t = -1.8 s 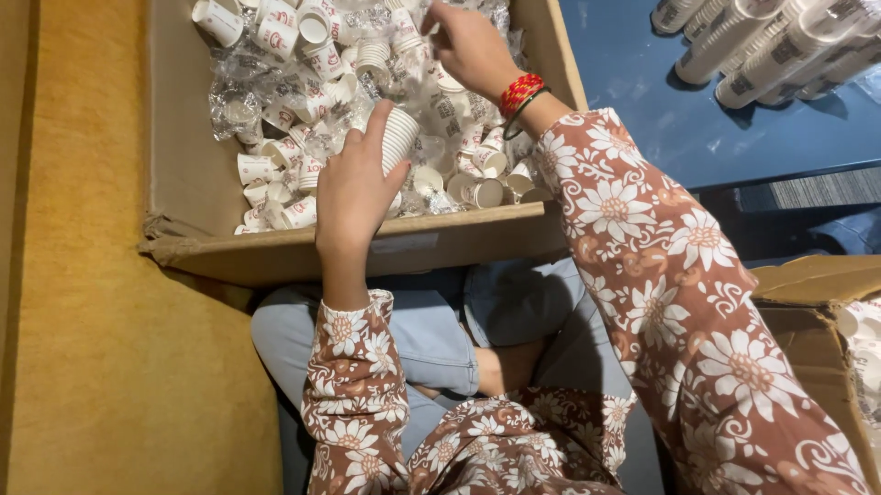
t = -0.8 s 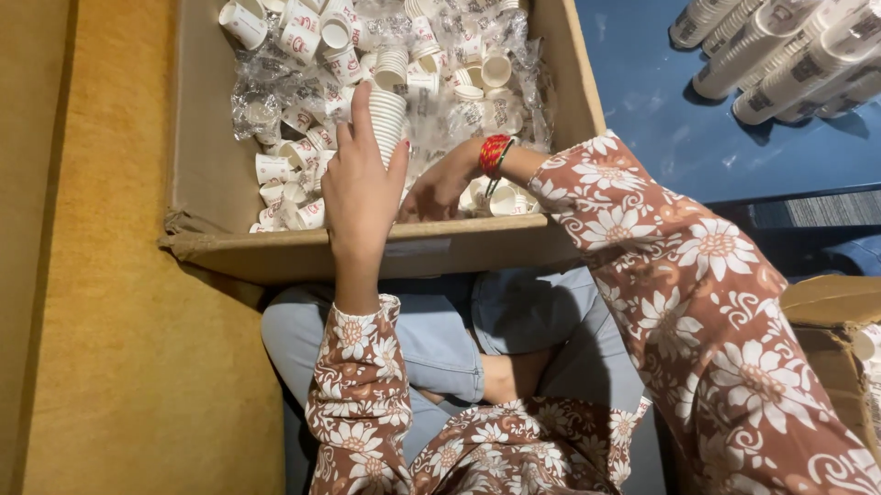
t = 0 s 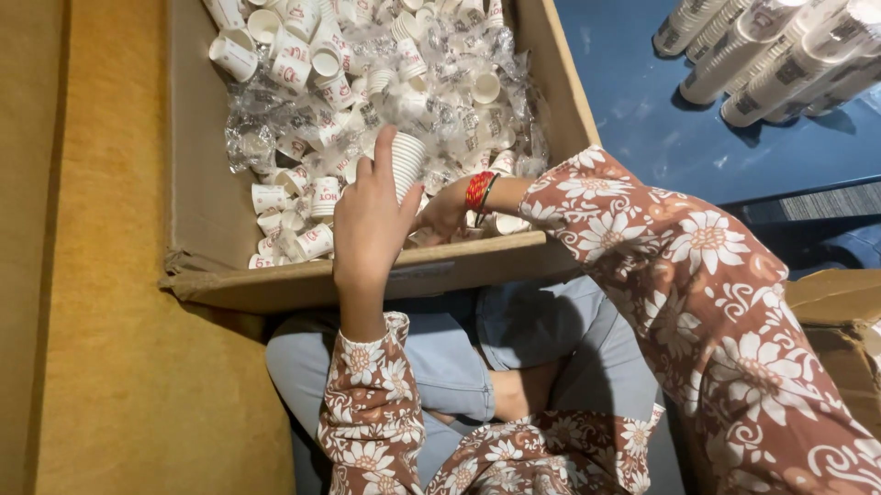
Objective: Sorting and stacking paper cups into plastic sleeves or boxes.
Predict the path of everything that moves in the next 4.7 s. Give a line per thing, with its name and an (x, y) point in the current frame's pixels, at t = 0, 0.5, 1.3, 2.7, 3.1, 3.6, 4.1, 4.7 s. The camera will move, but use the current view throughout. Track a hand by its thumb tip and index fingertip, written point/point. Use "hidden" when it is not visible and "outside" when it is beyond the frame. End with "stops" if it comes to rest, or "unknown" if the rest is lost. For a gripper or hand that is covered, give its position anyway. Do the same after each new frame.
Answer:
tall stack of white paper cups: (403, 165) (402, 163) (393, 169) (375, 151) (373, 148) (410, 152) (401, 136) (364, 133)
handful of white paper cups: hidden hidden hidden (411, 41) (427, 38) (410, 58) (400, 56) hidden
left hand: (419, 185)/(384, 124) (417, 186)/(382, 124) (414, 185)/(381, 125) (402, 163)/(346, 101) (398, 156)/(346, 98) (425, 186)/(381, 118) (415, 166)/(370, 127) (365, 165)/(351, 109)
right hand: (434, 254)/(402, 234) (440, 247)/(431, 237) (448, 251)/(416, 240) (418, 10)/(412, 1) outside (408, 56)/(394, 28) (400, 61)/(389, 17) (388, 128)/(338, 89)

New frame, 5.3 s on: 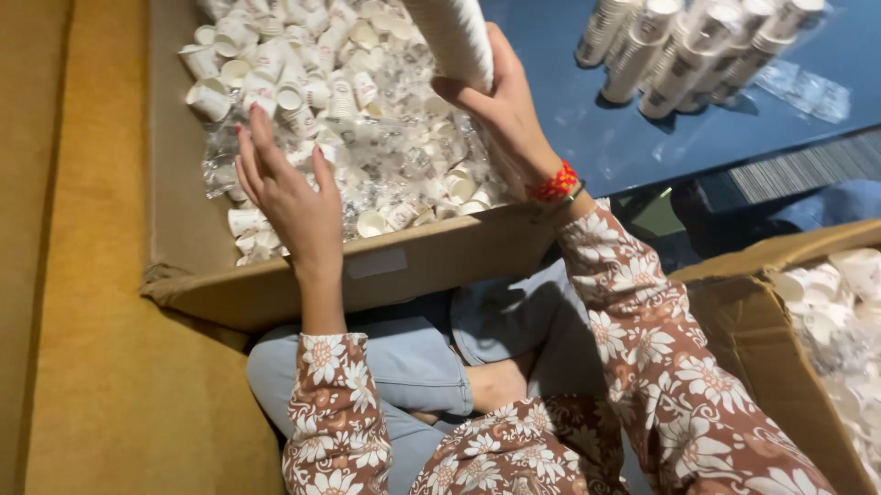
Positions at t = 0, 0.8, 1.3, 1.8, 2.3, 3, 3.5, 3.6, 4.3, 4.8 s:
tall stack of white paper cups: (454, 34) (637, 124) (643, 116) (641, 125) stops
single white paper cup: hidden (665, 88) (675, 70) (540, 59) hidden hidden hidden hidden hidden hidden
clear plastic sleeve: hidden hidden hidden hidden (417, 137) (525, 197) (647, 314) (649, 343) (737, 384) (789, 280)
left hand: (319, 150)/(256, 110) (374, 200)/(346, 155) (376, 196)/(349, 158) (375, 194)/(350, 161) (375, 194)/(356, 166) (457, 209)/(421, 153) (638, 320)/(677, 301) (616, 310)/(652, 289) (638, 294)/(632, 284) (647, 187)/(649, 198)
right hand: (440, 93)/(447, 42) (600, 153)/(664, 129) (645, 93)/(722, 52) (553, 79)/(615, 5) (441, 139)/(447, 131) (618, 219)/(588, 180) (652, 320)/(667, 268) (640, 329)/(648, 270) (679, 274)/(667, 265) (720, 201)/(683, 209)

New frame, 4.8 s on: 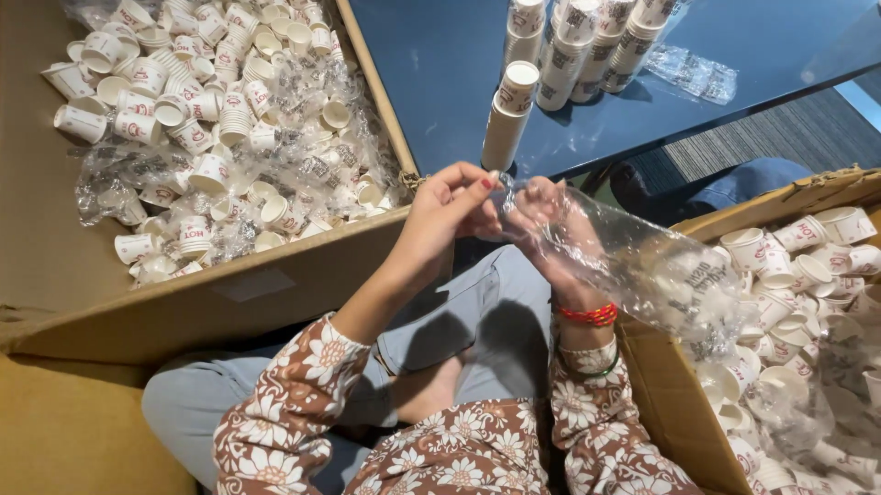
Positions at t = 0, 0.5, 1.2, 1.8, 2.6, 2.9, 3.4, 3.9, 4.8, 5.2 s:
tall stack of white paper cups: (508, 118) (508, 118) (508, 118) (508, 120) (473, 342) (424, 401) (377, 393) (345, 366) stops
clear plastic sleeve: (626, 261) (609, 171) (524, 45) (512, 117) (474, 342) (424, 400) (379, 392) (350, 364) stops
left hand: (485, 179)/(494, 189) (517, 95)/(516, 107) (485, 110)/(480, 110) (477, 143)/(480, 139) (441, 267)/(444, 252) (386, 289)/(380, 278) (357, 332)/(344, 323) (394, 342)/(397, 296) (415, 348)/(365, 309) (400, 364)/(390, 291)
right hand: (565, 187)/(533, 197) (537, 139)/(535, 128) (529, 101)/(538, 91) (515, 153)/(515, 147) (491, 259)/(463, 272) (432, 339)/(402, 330) (400, 316)/(393, 321) (401, 309)/(398, 301) (357, 362)/(347, 338) (421, 309)/(414, 298)

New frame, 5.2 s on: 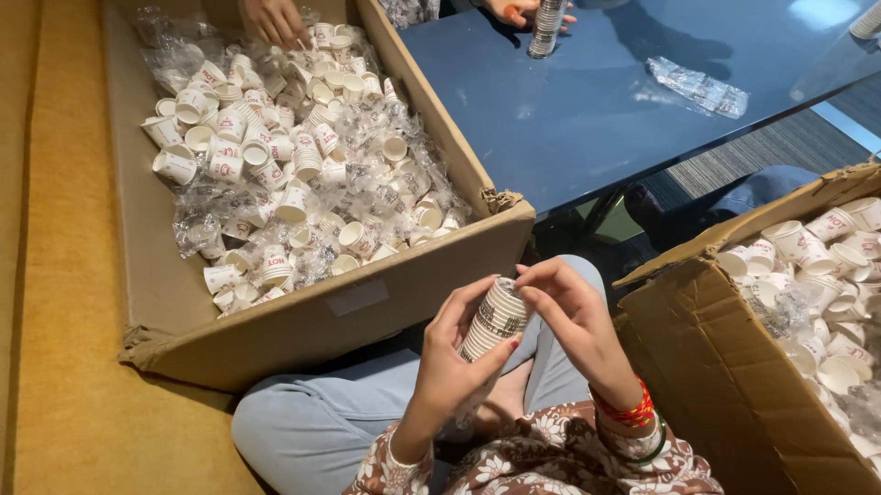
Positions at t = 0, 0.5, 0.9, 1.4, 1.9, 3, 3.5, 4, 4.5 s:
tall stack of white paper cups: (489, 337) (498, 349) (543, 307) (646, 184) (551, 103) (551, 4) (509, 14) stops
clear plastic sleeve: (489, 337) (501, 346) (552, 307) (652, 181) (550, 98) (549, 0) (508, 13) stops
left hand: (515, 344)/(498, 280) (492, 322)/(486, 275) (483, 305)/(485, 299) (367, 286)/(356, 271) (326, 280)/(329, 294) (349, 326)/(351, 321) (339, 277)/(346, 285) (342, 262)/(343, 264) (344, 265)/(343, 266)
right hand: (529, 293)/(523, 284) (525, 282)/(514, 264) (490, 314)/(508, 261) (581, 182)/(619, 160) (539, 137)/(561, 121) (544, 60)/(580, 34) (529, 67)/(551, 50) (284, 220)/(260, 210) (343, 221)/(336, 210)

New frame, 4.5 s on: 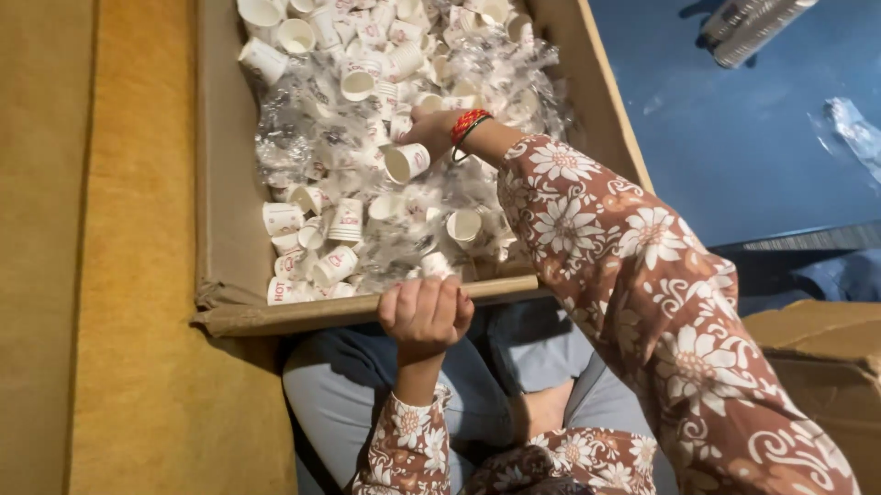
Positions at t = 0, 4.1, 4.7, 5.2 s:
stack of white paper cups with red print: hidden (408, 156) (431, 188) (424, 194)
handful of white paper cups: (409, 154) (452, 143) (466, 113) (470, 115)
left hand: (463, 287)/(453, 279) (418, 200)/(379, 183) (455, 194)/(413, 167) (452, 197)/(407, 178)
right hand: (417, 175)/(410, 156) (453, 128)/(420, 110) (460, 97)/(454, 64) (466, 98)/(460, 57)

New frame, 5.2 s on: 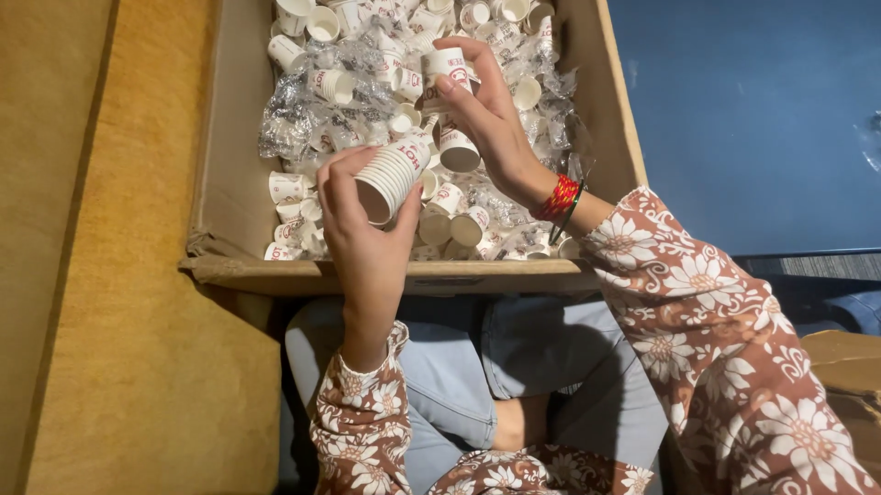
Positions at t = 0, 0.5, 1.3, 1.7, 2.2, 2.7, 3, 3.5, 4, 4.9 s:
stack of white paper cups with red print: (390, 179) (386, 193) (416, 196) (413, 195) (415, 198) (409, 198) (409, 207) (401, 198) (409, 198) (408, 199)
handful of white paper cups: (450, 103) (424, 138) (471, 127) hidden hidden hidden hidden hidden hidden hidden
short stack of white paper cups: hidden hidden hidden hidden hidden (427, 107) (423, 154) (402, 167) (412, 168) (408, 176)
left hand: (421, 185)/(370, 161) (417, 201)/(372, 158) (408, 236)/(407, 160) (425, 229)/(383, 154) (437, 216)/(395, 155) (433, 214)/(383, 152) (431, 214)/(369, 152) (424, 209)/(369, 161) (430, 218)/(384, 158) (424, 230)/(373, 163)
right hand: (442, 84)/(443, 43) (415, 157)/(398, 106) (481, 82)/(452, 90) (454, 159)/(393, 98) (453, 174)/(427, 159) (455, 123)/(432, 106) (449, 173)/(443, 157) (423, 183)/(417, 166) (452, 201)/(432, 200) (433, 162)/(414, 141)

